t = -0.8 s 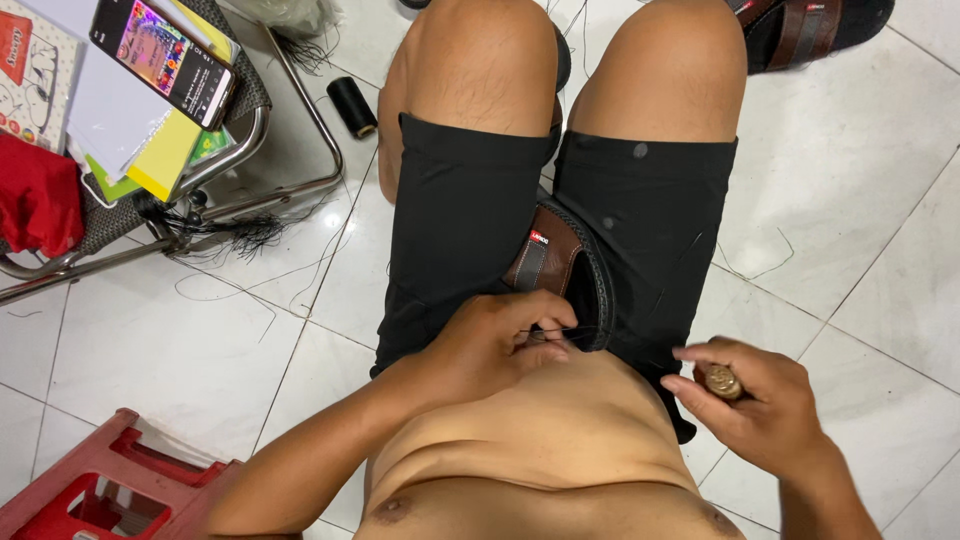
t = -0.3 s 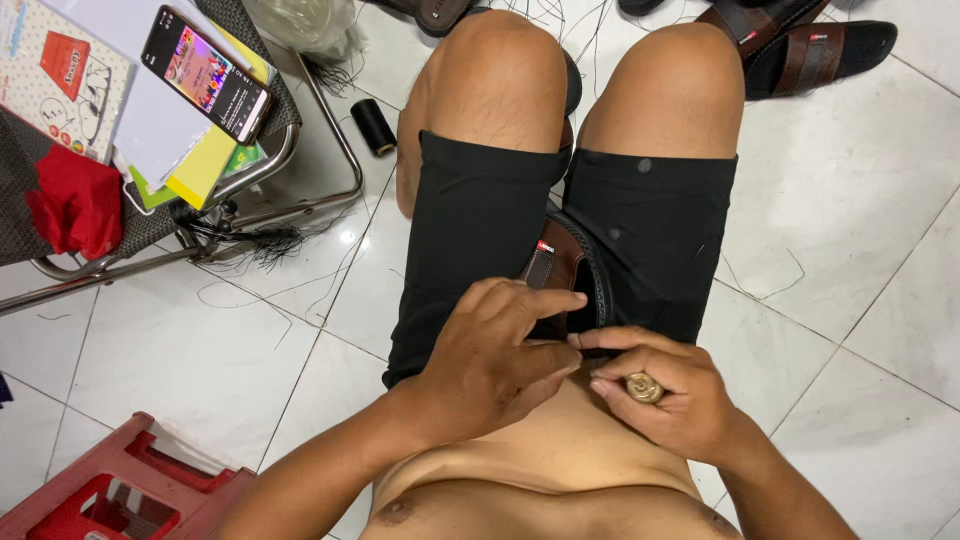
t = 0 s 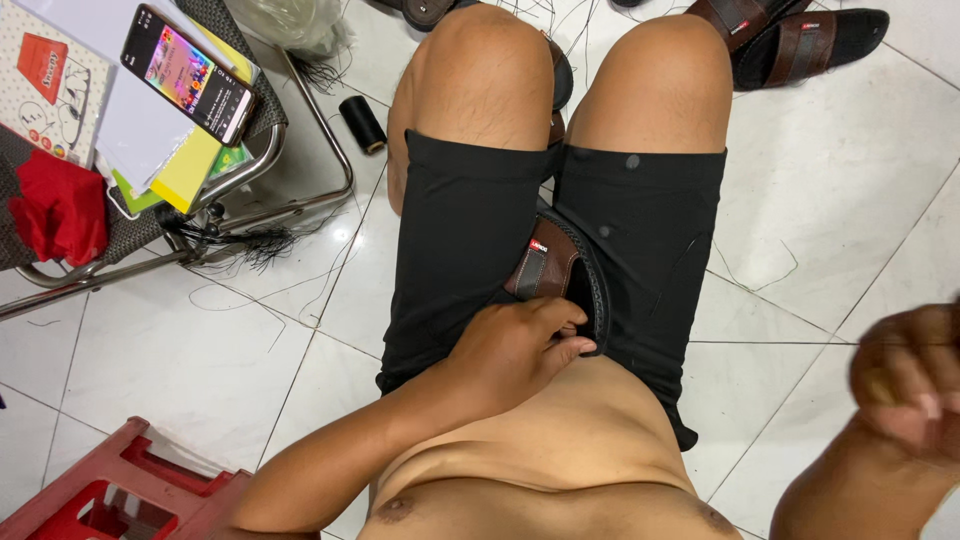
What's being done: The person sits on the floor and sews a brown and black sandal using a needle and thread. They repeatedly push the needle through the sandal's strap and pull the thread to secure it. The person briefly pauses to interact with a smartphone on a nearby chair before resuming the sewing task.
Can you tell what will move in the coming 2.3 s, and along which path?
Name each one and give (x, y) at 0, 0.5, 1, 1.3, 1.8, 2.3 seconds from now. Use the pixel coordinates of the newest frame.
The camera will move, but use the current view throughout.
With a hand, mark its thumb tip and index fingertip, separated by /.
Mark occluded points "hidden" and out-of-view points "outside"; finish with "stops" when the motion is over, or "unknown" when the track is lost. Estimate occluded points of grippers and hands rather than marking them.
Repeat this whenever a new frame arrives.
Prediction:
wooden-handled sewing awl: (747, 351) (906, 295) (667, 358) (660, 356) (696, 387) (654, 340)
black sewing thread: (635, 331) (714, 308) (610, 336) (604, 346) (597, 364) (486, 327)
left hand: (588, 347)/(581, 322) (466, 312)/(458, 267) (576, 361)/(601, 322) (596, 357)/(558, 330) (585, 385)/(566, 371) (459, 274)/(451, 241)

